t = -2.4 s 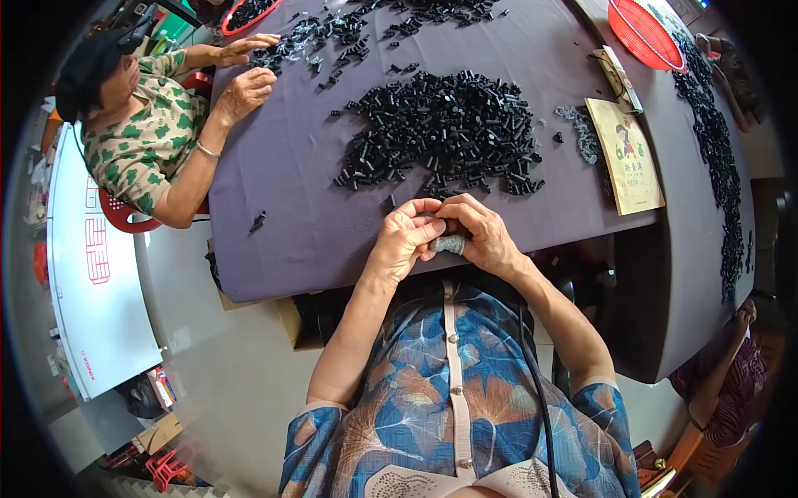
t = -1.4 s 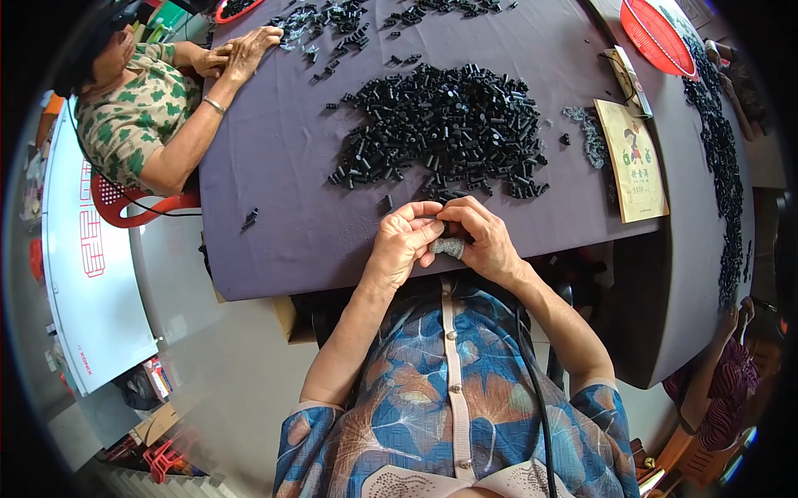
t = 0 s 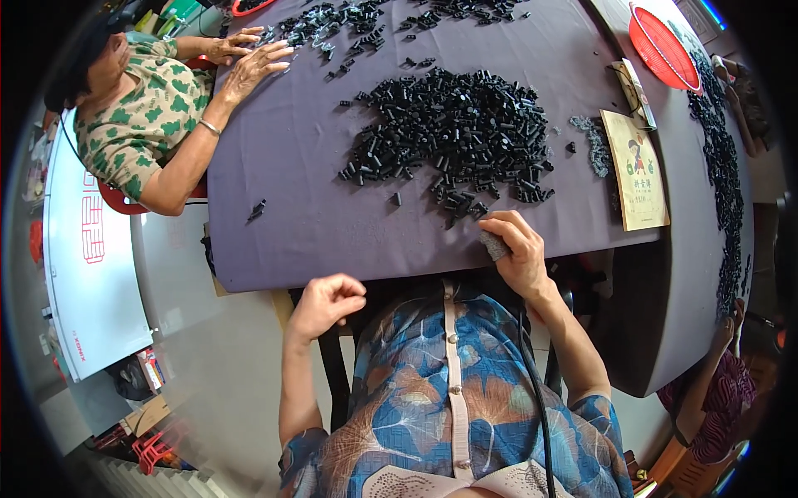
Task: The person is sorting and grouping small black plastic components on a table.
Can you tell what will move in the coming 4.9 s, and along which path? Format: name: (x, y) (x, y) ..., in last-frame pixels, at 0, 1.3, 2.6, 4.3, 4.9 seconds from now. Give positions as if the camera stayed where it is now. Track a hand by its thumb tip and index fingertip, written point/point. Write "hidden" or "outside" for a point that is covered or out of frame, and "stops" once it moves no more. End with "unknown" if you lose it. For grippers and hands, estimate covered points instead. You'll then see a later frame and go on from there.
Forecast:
left hand: (362, 299)/(361, 296) (314, 306)/(308, 311) (450, 198)/(448, 187) (454, 221)/(458, 219) (443, 232)/(448, 234)
right hand: (492, 242)/(484, 223) (498, 236)/(487, 217) (493, 232)/(487, 208) (457, 238)/(457, 222) (457, 247)/(456, 236)

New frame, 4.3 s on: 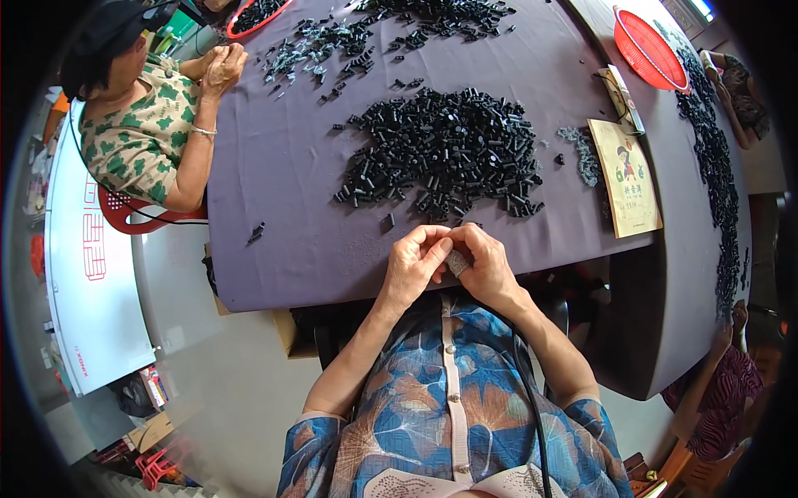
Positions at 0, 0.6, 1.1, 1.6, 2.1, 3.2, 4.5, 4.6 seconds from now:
left hand: (447, 237)/(451, 234) (437, 248)/(442, 250) (436, 244)/(444, 245) (440, 267)/(444, 269) (431, 247)/(432, 248) (439, 236)/(437, 241) stops
right hand: (451, 254)/(450, 237) (451, 262)/(449, 251) (447, 261)/(450, 251) (436, 277)/(442, 262) (474, 250)/(466, 234) (484, 241)/(471, 222) (485, 214)/(482, 208) (482, 216)/(482, 209)

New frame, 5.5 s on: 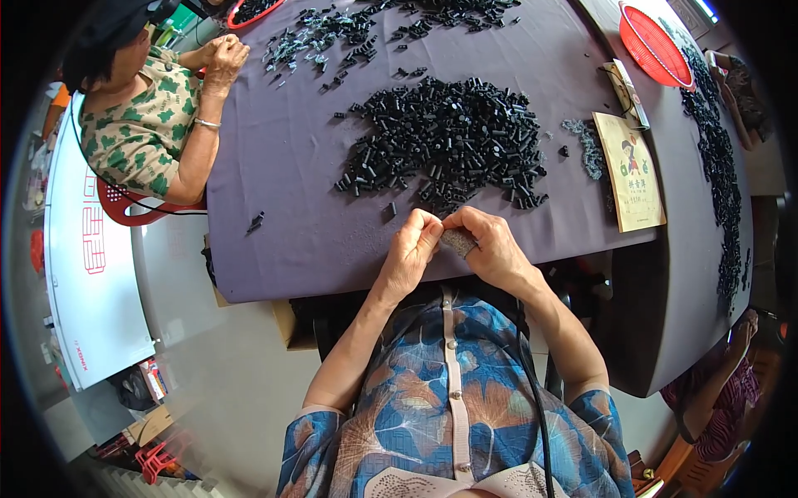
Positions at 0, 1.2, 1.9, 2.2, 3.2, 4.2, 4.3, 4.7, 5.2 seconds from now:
left hand: (438, 223)/(439, 232) (436, 217)/(439, 231) (431, 217)/(433, 225) (433, 217)/(435, 228) (423, 209)/(430, 227) (432, 214)/(437, 221) (430, 217)/(432, 222) (420, 201)/(418, 202) (443, 195)/(434, 196)
right hand: (461, 242)/(448, 226) (457, 236)/(448, 223) (451, 232)/(446, 218) (450, 231)/(445, 218) (444, 235)/(437, 223) (442, 235)/(436, 211) (442, 239)/(437, 218) (446, 231)/(442, 217) (477, 219)/(466, 195)

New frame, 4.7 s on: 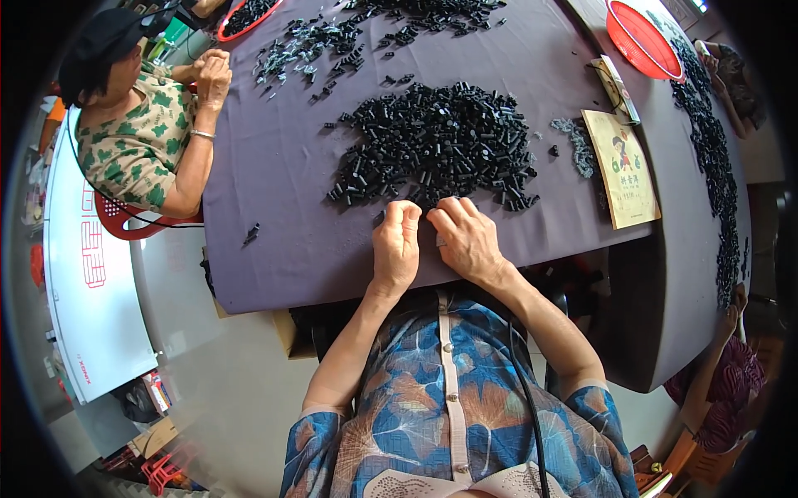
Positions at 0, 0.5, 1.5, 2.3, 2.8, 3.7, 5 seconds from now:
left hand: (414, 206)/(412, 207) (436, 199)/(428, 200) (402, 202)/(404, 204) (398, 206)/(401, 207) (413, 209)/(421, 220) (418, 208)/(424, 225) (424, 205)/(440, 219)
right hand: (442, 235)/(437, 221) (472, 222)/(460, 199) (467, 237)/(452, 218) (427, 225)/(427, 219) (442, 229)/(429, 215) (441, 230)/(433, 219) (446, 227)/(431, 208)

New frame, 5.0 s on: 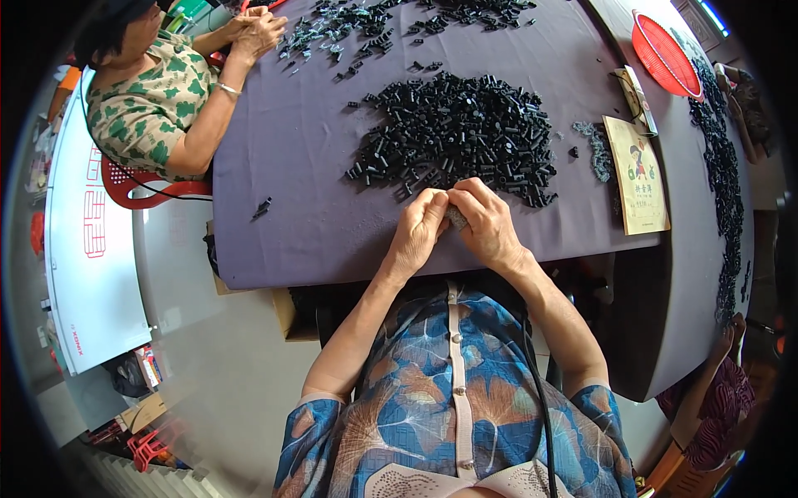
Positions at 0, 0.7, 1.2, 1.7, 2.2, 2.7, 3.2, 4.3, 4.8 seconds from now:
left hand: (442, 191)/(455, 207) (443, 187)/(448, 196) (452, 208)/(445, 211) (442, 204)/(446, 214) (431, 206)/(451, 215) (436, 208)/(449, 218) (409, 236)/(410, 253) (310, 310)/(305, 314) (434, 201)/(436, 187)
right hand: (461, 216)/(448, 195) (457, 208)/(451, 192) (447, 223)/(439, 205) (443, 226)/(439, 208) (428, 233)/(439, 208) (428, 234)/(440, 212) (442, 264)/(441, 236) (474, 256)/(457, 240) (468, 252)/(457, 235)

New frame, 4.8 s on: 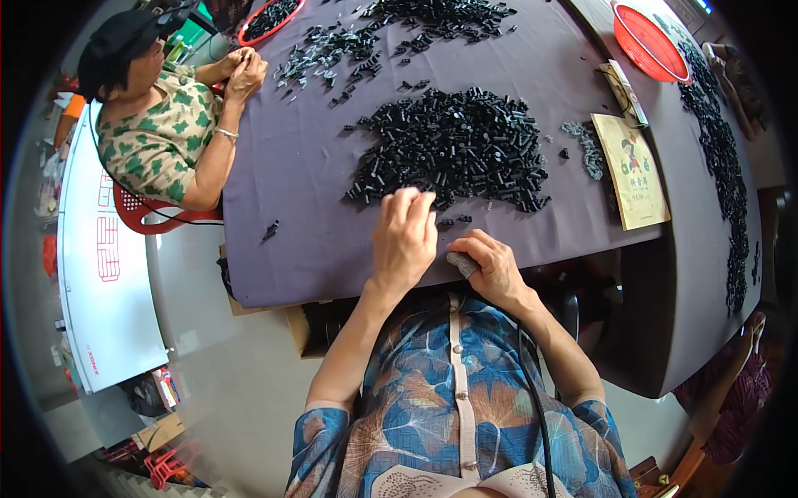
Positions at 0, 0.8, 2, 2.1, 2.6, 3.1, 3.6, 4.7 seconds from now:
left hand: (429, 215)/(430, 201) (421, 206)/(424, 189) (435, 204)/(433, 196) (437, 204)/(435, 195) (428, 202)/(426, 193) (434, 219)/(430, 214) (453, 228)/(446, 223) (434, 218)/(433, 206)
right hand: (467, 261)/(454, 246) (461, 262)/(451, 247) (473, 260)/(458, 240) (474, 261)/(459, 241) (478, 257)/(461, 236) (479, 258)/(463, 237) (475, 258)/(464, 238) (494, 225)/(490, 208)

